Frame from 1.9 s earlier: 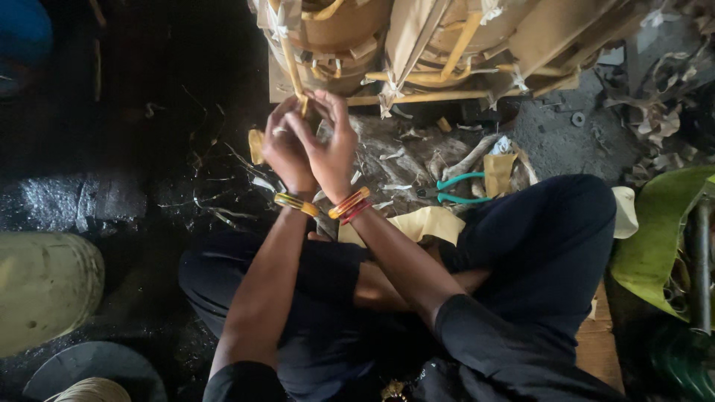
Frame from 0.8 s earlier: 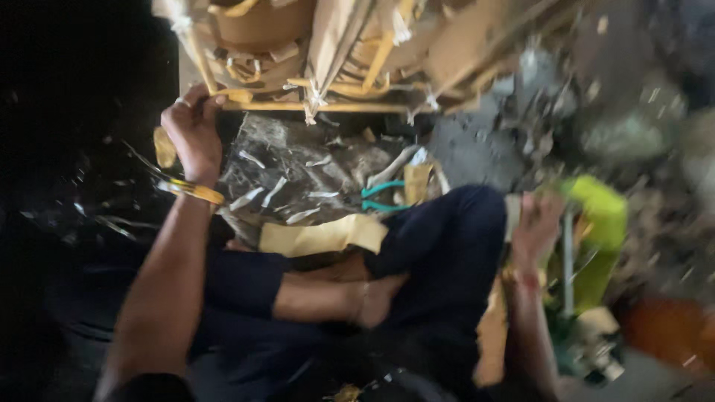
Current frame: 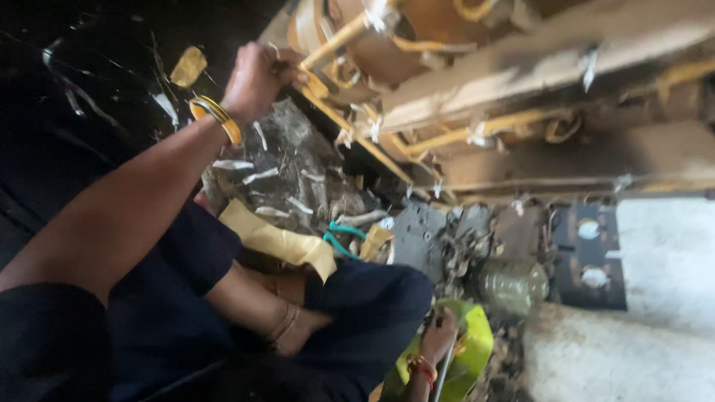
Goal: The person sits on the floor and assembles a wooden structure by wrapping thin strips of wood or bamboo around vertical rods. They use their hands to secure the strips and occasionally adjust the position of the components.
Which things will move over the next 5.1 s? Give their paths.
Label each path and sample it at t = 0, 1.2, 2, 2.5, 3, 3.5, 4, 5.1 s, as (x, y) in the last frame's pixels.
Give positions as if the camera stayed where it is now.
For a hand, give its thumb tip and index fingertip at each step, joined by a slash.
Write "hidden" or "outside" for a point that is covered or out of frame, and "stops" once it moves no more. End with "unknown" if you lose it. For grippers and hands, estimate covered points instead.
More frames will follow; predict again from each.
short tan paper strip: (314, 84) (315, 78) (311, 69) (309, 78) (310, 69) hidden hidden hidden
long tan paper strip: (277, 241) (277, 241) (277, 241) (277, 241) (277, 241) (277, 241) (269, 226) (391, 294)
left hand: (303, 76)/(301, 59) (306, 77)/(311, 59) (307, 76)/(302, 33) (308, 58)/(320, 62) (307, 69)/(310, 59) (318, 85)/(309, 48) (318, 183)/(321, 156) (385, 258)/(386, 253)
right hand: (437, 310)/(445, 307) (323, 92)/(337, 97) (298, 119)/(318, 97) (302, 90)/(326, 68) (303, 119)/(331, 92) (326, 154)/(341, 130) (317, 244)/(333, 223) (435, 344)/(439, 340)

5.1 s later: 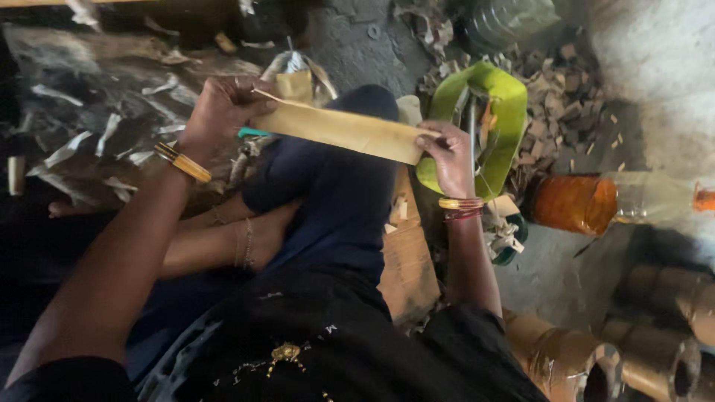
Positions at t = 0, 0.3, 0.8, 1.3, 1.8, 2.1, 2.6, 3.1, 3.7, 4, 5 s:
long tan paper strip: (341, 130) (362, 142) (368, 148) (362, 152) (371, 154) (371, 156) (366, 160) (235, 122) (205, 121) (167, 105) (199, 235)
left hand: (275, 107)/(275, 100) (303, 121)/(316, 116) (327, 128)/(328, 119) (319, 128)/(317, 119) (328, 131)/(335, 126) (324, 141)/(336, 138) (325, 149)/(334, 144) (176, 152)/(179, 137) (121, 167)/(131, 150) (81, 141)/(83, 126) (205, 117)/(206, 105)
right hand: (418, 141)/(421, 132) (431, 159)/(430, 153) (423, 161)/(424, 158) (432, 165)/(433, 167) (441, 174)/(439, 171) (443, 176)/(435, 168) (409, 168)/(407, 163) (463, 112)/(471, 101) (397, 130)/(400, 108) (392, 129)/(397, 111) (246, 137)/(235, 112)

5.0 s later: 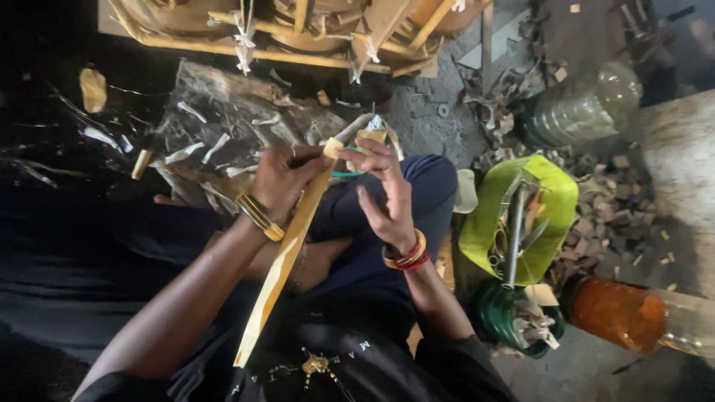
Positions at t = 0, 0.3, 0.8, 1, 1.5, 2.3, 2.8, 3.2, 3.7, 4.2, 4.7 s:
long tan paper strip: (286, 252) (285, 246) (349, 182) (362, 158) (321, 153) (367, 132) (365, 141) (372, 138) (374, 147) (426, 67) (422, 46)
left hand: (325, 161)/(326, 153) (314, 155)/(322, 149) (359, 118)/(353, 90) (372, 95)/(373, 89) (350, 77)/(346, 76) (369, 84)/(370, 78) (384, 78)/(381, 79) (368, 94)/(366, 88) (362, 81)/(372, 67) (363, 76)/(372, 68) (379, 63)/(372, 70)
right hand: (357, 182)/(361, 163) (346, 174)/(336, 151) (372, 120)/(361, 116) (372, 101)/(371, 98) (346, 85)/(346, 70) (382, 73)/(371, 69) (387, 92)/(377, 83) (380, 99)/(371, 99) (386, 98)/(383, 89) (452, 90)/(432, 96) (392, 89)/(403, 60)

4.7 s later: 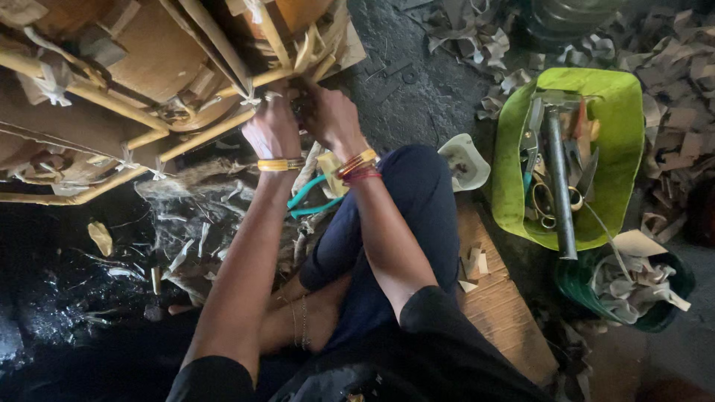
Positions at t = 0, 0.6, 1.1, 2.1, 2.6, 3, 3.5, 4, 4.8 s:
long tan paper strip: (308, 50) (306, 102) (306, 110) (336, 139) (295, 55) (310, 53) (305, 94) (312, 106) (341, 121)
left hand: (282, 94)/(281, 104) (294, 96)/(289, 100) (292, 110)/(290, 112) (298, 112)/(292, 89) (282, 101)/(283, 104) (289, 95)/(288, 90) (300, 99)/(300, 101) (295, 103)/(296, 102) (316, 103)/(302, 93)
right hand: (304, 111)/(298, 77) (313, 119)/(305, 94) (300, 116)/(317, 106) (303, 102)/(305, 114) (316, 104)/(310, 89) (322, 109)/(305, 76) (327, 108)/(323, 88) (316, 115)/(323, 108) (315, 82)/(313, 89)

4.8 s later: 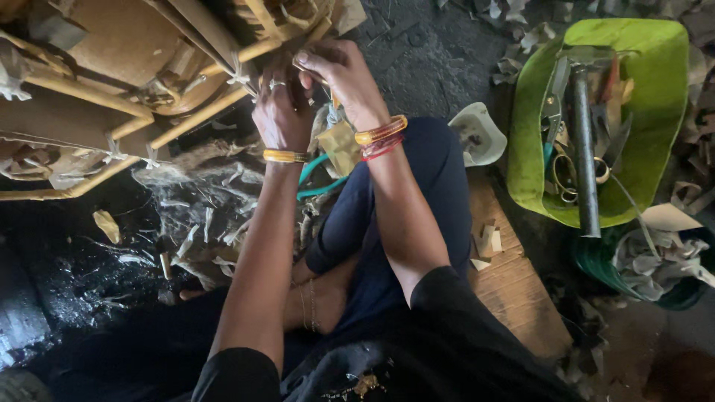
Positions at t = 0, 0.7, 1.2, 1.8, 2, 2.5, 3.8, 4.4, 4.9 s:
long tan paper strip: (332, 96) (282, 52) (299, 58) (303, 66) (305, 66) (313, 71) (311, 49) (299, 45) (301, 59)
left hand: (302, 77)/(286, 67) (280, 62)/(274, 59) (296, 63)/(291, 67) (299, 73)/(287, 59) (298, 67)/(288, 64) (308, 73)/(297, 67) (305, 73)/(298, 73) (297, 66)/(289, 58) (304, 66)/(299, 63)
right hand: (298, 53)/(297, 62) (313, 72)/(302, 42) (319, 81)/(308, 53) (306, 81)/(307, 55) (308, 82)/(311, 60) (316, 84)/(321, 62) (322, 63)/(316, 65) (300, 49)/(307, 47) (313, 60)/(309, 50)

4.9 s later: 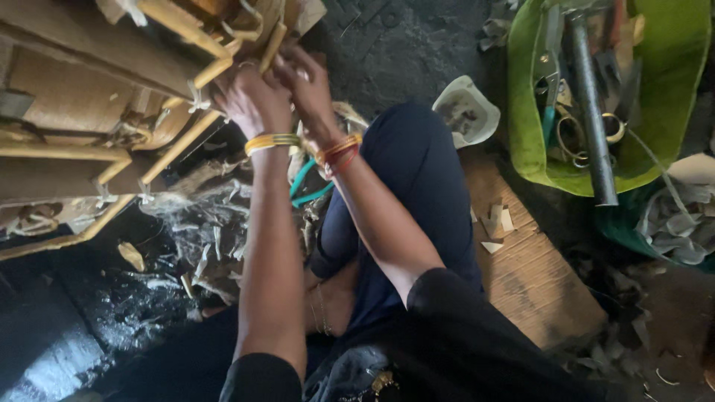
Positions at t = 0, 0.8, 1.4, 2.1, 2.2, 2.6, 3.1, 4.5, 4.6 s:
long tan paper strip: (265, 67) (284, 69) (269, 72) (291, 79) (291, 77) (289, 78) (286, 77) (235, 79) (233, 77)
small white plastic cup: (466, 112) (466, 112) (466, 112) (443, 127) (441, 127) (434, 120) (382, 65) (364, 83) (364, 83)
left hand: (267, 74)/(263, 72) (262, 67)/(263, 76) (249, 72)/(244, 68) (267, 86)/(265, 76) (267, 86)/(265, 77) (265, 85)/(261, 77) (259, 83)/(253, 71) (251, 108)/(245, 99) (251, 102)/(247, 94)
right hand: (277, 66)/(272, 56) (287, 75)/(282, 74) (358, 76)/(353, 42) (445, 162)/(440, 141) (448, 174)/(433, 148) (440, 155)/(439, 146) (323, 100)/(307, 73) (260, 86)/(247, 82) (260, 81)/(242, 77)

